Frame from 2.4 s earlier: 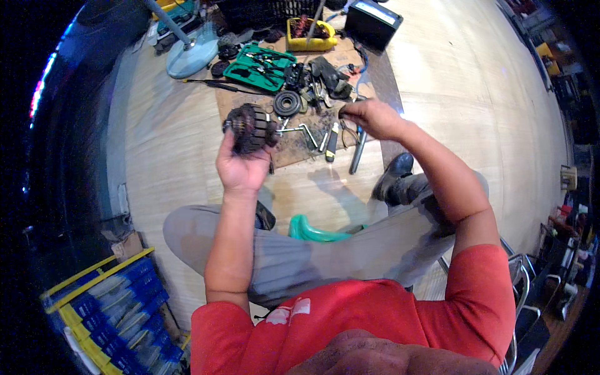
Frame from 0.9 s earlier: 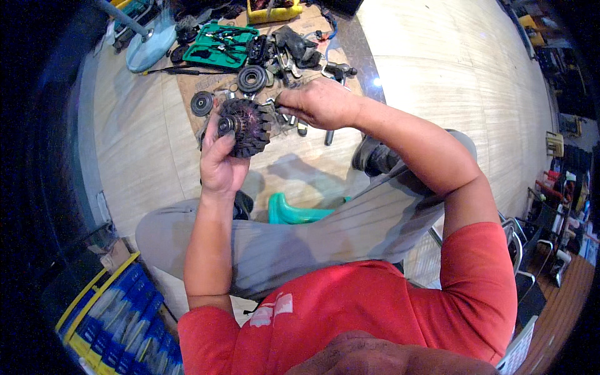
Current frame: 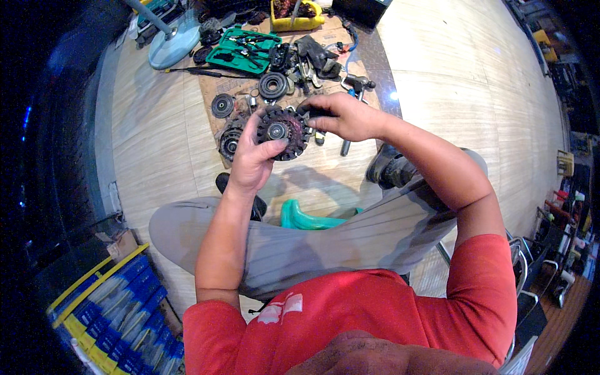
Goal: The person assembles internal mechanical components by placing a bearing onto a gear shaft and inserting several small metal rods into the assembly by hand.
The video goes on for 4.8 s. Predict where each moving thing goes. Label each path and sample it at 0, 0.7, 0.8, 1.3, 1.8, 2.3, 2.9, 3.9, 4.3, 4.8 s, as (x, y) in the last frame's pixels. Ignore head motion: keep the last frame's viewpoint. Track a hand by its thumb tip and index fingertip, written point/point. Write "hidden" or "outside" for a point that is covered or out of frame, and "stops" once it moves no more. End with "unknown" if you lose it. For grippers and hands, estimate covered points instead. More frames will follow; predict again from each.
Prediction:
dark slotted motor armature with shaft and bearing: (281, 133) (229, 114) (214, 113) (241, 109) (292, 121) (288, 128) (235, 105) (287, 121) (292, 125) (248, 107)
left hand: (281, 141)/(274, 107) (201, 117)/(215, 97) (187, 119)/(204, 97) (221, 112)/(234, 95) (291, 127)/(282, 97) (289, 134)/(279, 103) (218, 106)/(230, 92) (284, 127)/(279, 98) (293, 133)/(285, 102) (233, 104)/(239, 91)
right hand: (310, 124)/(300, 110) (332, 115)/(335, 112) (355, 99)/(353, 96) (479, 83)/(476, 77) (340, 122)/(332, 94) (321, 123)/(314, 116) (334, 122)/(338, 123) (335, 127)/(321, 85) (326, 117)/(318, 114) (337, 127)/(344, 124)

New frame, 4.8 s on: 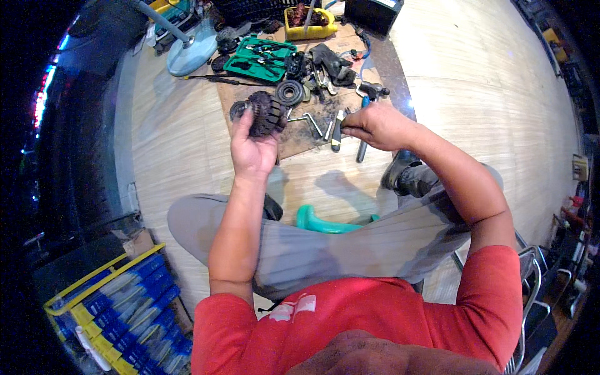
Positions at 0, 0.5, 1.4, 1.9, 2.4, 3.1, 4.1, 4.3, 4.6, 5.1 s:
dark slotted motor armature with shaft and bearing: (262, 113) (266, 117) (290, 128) (287, 124) (261, 113) (289, 126) (295, 128) (294, 128) (292, 128) (304, 134)
left hand: (248, 111)/(254, 99) (249, 119)/(262, 99) (295, 135)/(285, 107) (288, 127)/(279, 105) (239, 116)/(255, 97) (289, 141)/(279, 101) (292, 129)/(290, 107) (292, 124)/(292, 109) (293, 125)/(290, 108) (305, 140)/(295, 108)
right hand: (348, 132)/(356, 130) (362, 95)/(363, 92) (326, 117)/(318, 108) (330, 121)/(331, 117) (348, 116)/(349, 115) (355, 129)/(336, 98) (329, 121)/(331, 114) (328, 132)/(328, 125) (333, 127)/(332, 119) (321, 118)/(323, 110)

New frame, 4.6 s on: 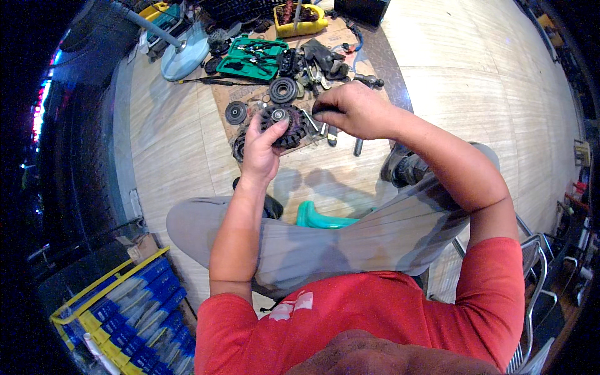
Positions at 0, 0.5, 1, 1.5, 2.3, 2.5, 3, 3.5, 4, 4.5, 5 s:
dark slotted motor armature with shaft and bearing: (282, 125) (294, 130) (280, 122) (278, 121) (277, 121) (270, 121) (272, 121) (290, 123) (279, 122) (273, 119) (296, 130)
left hand: (283, 121)/(280, 105) (295, 136)/(285, 105) (289, 125)/(273, 105) (288, 128)/(268, 105) (287, 124)/(267, 105) (277, 117)/(259, 105) (281, 119)/(263, 107) (298, 126)/(280, 105) (290, 126)/(271, 106) (285, 118)/(266, 107) (304, 140)/(286, 108)
right hand: (322, 121)/(321, 113) (310, 113)/(312, 105) (305, 131)/(310, 125) (308, 116)/(312, 108) (307, 114)/(312, 105) (299, 138)/(304, 129) (305, 131)/(302, 118) (310, 104)/(316, 97) (307, 107)/(309, 102) (306, 130)/(304, 122) (315, 106)/(320, 96)

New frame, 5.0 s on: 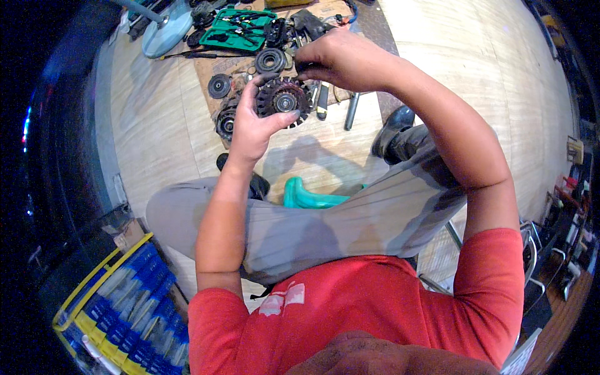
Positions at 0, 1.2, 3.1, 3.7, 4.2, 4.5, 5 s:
dark slotted motor armature with shaft and bearing: (284, 101) (261, 96) (257, 93) (258, 102) (276, 113) (273, 104) hidden
thin dark copper wire strand: hidden hidden hidden (331, 24) (360, 30) (354, 28) (334, 9)
left hand: (294, 112)/(273, 77) (268, 89)/(257, 77) (261, 86)/(251, 76) (269, 96)/(253, 89) (289, 113)/(271, 106) (284, 103)/(262, 99) (332, 50)/(317, 16)
right hand: (307, 75)/(313, 64) (299, 100)/(300, 95) (299, 111)/(301, 103) (339, 30)/(351, 22) (368, 33)/(376, 26) (368, 36)/(371, 29) (338, 17)/(343, 16)

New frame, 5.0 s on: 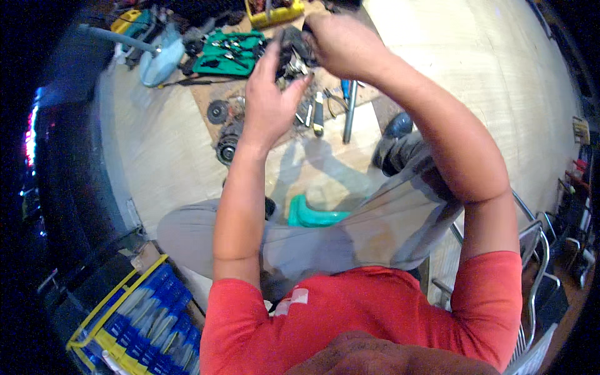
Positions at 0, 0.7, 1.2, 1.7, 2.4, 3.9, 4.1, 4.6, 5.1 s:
thin dark copper wire strand: (306, 33) (267, 104) (283, 122) (234, 83) (251, 74) (246, 82) (246, 75) (241, 82) (244, 84)
left hand: (307, 79)/(288, 45) (258, 106)/(261, 88) (287, 127)/(298, 120) (216, 76)/(226, 72) (233, 68)/(232, 59) (224, 73)/(225, 69) (228, 67)/(229, 63) (219, 66)/(220, 65) (216, 68)/(220, 59)
right hand: (310, 41)/(317, 38) (276, 124)/(281, 117) (275, 152)/(282, 151) (250, 100)/(253, 88) (267, 82)/(270, 93) (266, 91)/(268, 86) (264, 88)/(265, 86) (260, 95)/(261, 93) (259, 94)/(261, 94)

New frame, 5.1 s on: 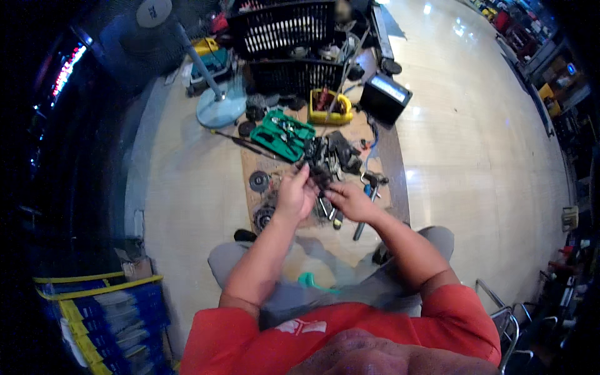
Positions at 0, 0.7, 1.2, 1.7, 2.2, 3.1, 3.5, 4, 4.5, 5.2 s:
thin dark copper wire strand: (319, 183) (318, 184) (317, 181) (335, 189) (328, 185) (323, 182) stops
left hand: (304, 163)/(309, 159) (305, 164)/(314, 159) (299, 160)/(307, 159) (331, 191)/(332, 193) (327, 185)/(323, 183) (315, 174)/(319, 170) (315, 174)/(320, 171) (310, 167)/(313, 165) (310, 167)/(314, 164) (312, 169)/(319, 164)
right hand: (326, 194)/(325, 193) (326, 196)/(325, 200) (329, 193)/(328, 196) (339, 188)/(346, 185) (332, 186)/(339, 186) (328, 187)/(332, 188) (326, 189)/(331, 188) (326, 186)/(331, 187) (325, 189)/(329, 184) (329, 190)/(332, 182)

